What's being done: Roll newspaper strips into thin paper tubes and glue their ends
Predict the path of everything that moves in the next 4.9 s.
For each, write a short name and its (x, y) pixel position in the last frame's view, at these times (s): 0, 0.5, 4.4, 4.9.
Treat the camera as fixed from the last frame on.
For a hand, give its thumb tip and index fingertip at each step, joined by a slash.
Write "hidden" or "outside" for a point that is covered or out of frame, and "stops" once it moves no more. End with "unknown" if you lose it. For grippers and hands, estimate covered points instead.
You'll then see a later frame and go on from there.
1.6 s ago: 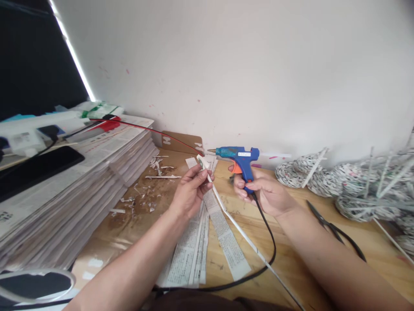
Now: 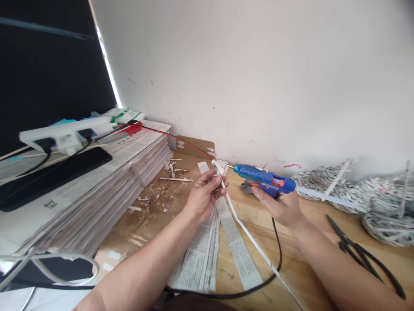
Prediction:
blue hot glue gun: (265, 180) (262, 183) (193, 181) (208, 173)
long rolled newspaper tube: (251, 238) (252, 242) (238, 269) (238, 266)
left hand: (222, 178)/(217, 172) (225, 179)/(221, 174) (231, 206)/(238, 193) (230, 206)/(238, 194)
right hand: (251, 190)/(249, 185) (251, 193)/(249, 187) (239, 201)/(238, 181) unknown

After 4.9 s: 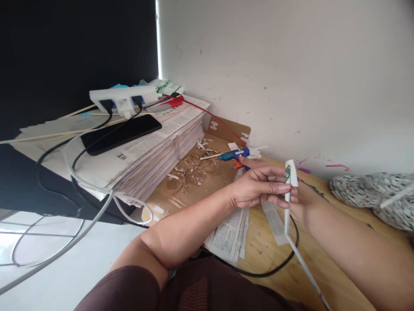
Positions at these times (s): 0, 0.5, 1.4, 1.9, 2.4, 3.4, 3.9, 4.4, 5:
blue hot glue gun: (247, 157) (290, 144) (307, 151) (302, 154) (285, 159) (223, 158) (222, 163) (221, 169) (221, 169)
long rolled newspaper tube: (291, 244) (298, 234) (291, 227) (293, 232) (296, 226) (295, 221) (297, 230) (306, 232) (307, 240)
left hand: (289, 190)/(294, 180) (285, 179)/(283, 171) (250, 158)/(247, 154) (250, 157)/(247, 153) (245, 152)/(240, 150) (267, 154)/(261, 146) (266, 154)/(262, 147) (255, 150)/(254, 148) (253, 152)/(255, 153)

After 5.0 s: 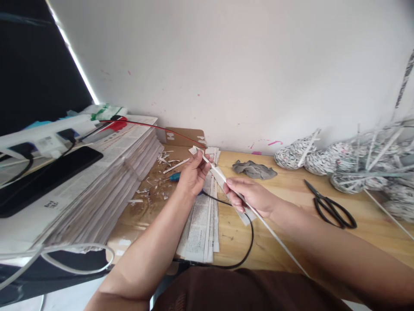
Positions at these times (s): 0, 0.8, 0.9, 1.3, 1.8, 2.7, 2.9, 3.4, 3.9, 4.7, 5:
left hand: (202, 152)/(204, 153) (207, 155)/(209, 155) (207, 155)/(209, 155) (205, 154)/(209, 156) (195, 151)/(201, 154) (196, 150)/(202, 154) (196, 152)/(202, 155) (191, 151)/(198, 154) (189, 151)/(197, 154) (192, 151)/(199, 154) (194, 150)/(201, 155)
right hand: (226, 181)/(228, 193) (218, 176)/(223, 184) (219, 173)/(221, 184) (219, 170)/(219, 184) (232, 183)/(231, 195) (224, 179)/(224, 193) (222, 179)/(223, 191) (227, 184)/(230, 199) (234, 189)/(236, 205) (232, 189)/(233, 202) (230, 188)/(231, 201)

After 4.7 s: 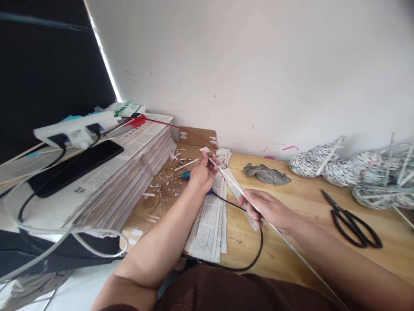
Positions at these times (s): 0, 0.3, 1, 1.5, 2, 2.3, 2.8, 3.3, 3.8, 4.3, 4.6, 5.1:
long rolled newspaper tube: (267, 220) (266, 222) (270, 224) (270, 218) (270, 221) (268, 222) (267, 221) (267, 222) (274, 225) (272, 224) (271, 221) (267, 221)
left hand: (205, 151)/(212, 155) (208, 150)/(214, 155) (208, 150)/(215, 156) (210, 150)/(216, 157) (211, 151)/(217, 157) (212, 151)/(217, 157) (216, 154)/(221, 157) (220, 155)/(223, 157) (220, 155)/(224, 158) (215, 153)/(220, 157) stops
right hand: (244, 192)/(244, 206) (242, 191)/(243, 204) (239, 188)/(239, 201) (235, 181)/(238, 193) (231, 178)/(233, 190) (229, 175)/(231, 188) (229, 173)/(231, 186) (227, 175)/(230, 184) (230, 172)/(231, 185) (232, 179)/(234, 191) stops

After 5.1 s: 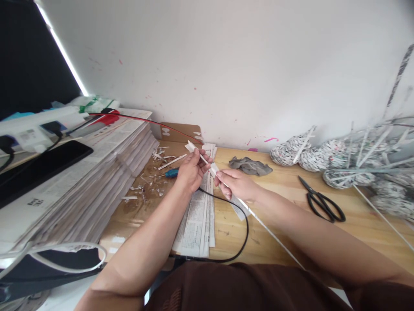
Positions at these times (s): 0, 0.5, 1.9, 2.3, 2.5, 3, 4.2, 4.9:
long rolled newspaper tube: (251, 211) (251, 213) (276, 218) (274, 217) (272, 214) (276, 224) (275, 189) (260, 197)
left hand: (199, 148)/(204, 152) (198, 148)/(203, 153) (192, 147)/(198, 152) (191, 148)/(197, 153) (191, 148)/(197, 153) stops
right hand: (216, 172)/(219, 184) (215, 172)/(217, 184) (254, 196)/(259, 215) (252, 196)/(253, 212) (246, 197)/(249, 208) (242, 189)/(243, 207) (235, 173)/(236, 174) (232, 180)/(234, 184)

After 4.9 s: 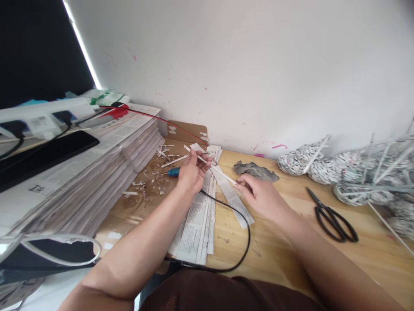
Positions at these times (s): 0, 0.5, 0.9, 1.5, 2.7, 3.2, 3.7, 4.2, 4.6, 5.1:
long rolled newspaper tube: (265, 206) (263, 204) (259, 202) (260, 204) (269, 219) (264, 219) (261, 216) (261, 218) (258, 220) (258, 218)
left hand: (193, 149)/(200, 154) (195, 151)/(203, 154) (198, 151)/(206, 154) (202, 151)/(208, 153) (197, 151)/(203, 153) (198, 150)/(204, 153) (200, 151)/(206, 153) stops
right hand: (236, 185)/(237, 189) (237, 184)/(237, 194) (235, 186)/(239, 195) (235, 186)/(235, 198) (245, 192)/(248, 208) (238, 195)/(242, 209) (230, 184)/(232, 196) (224, 178)/(229, 192) (219, 177)/(224, 189) (220, 173)/(224, 185)

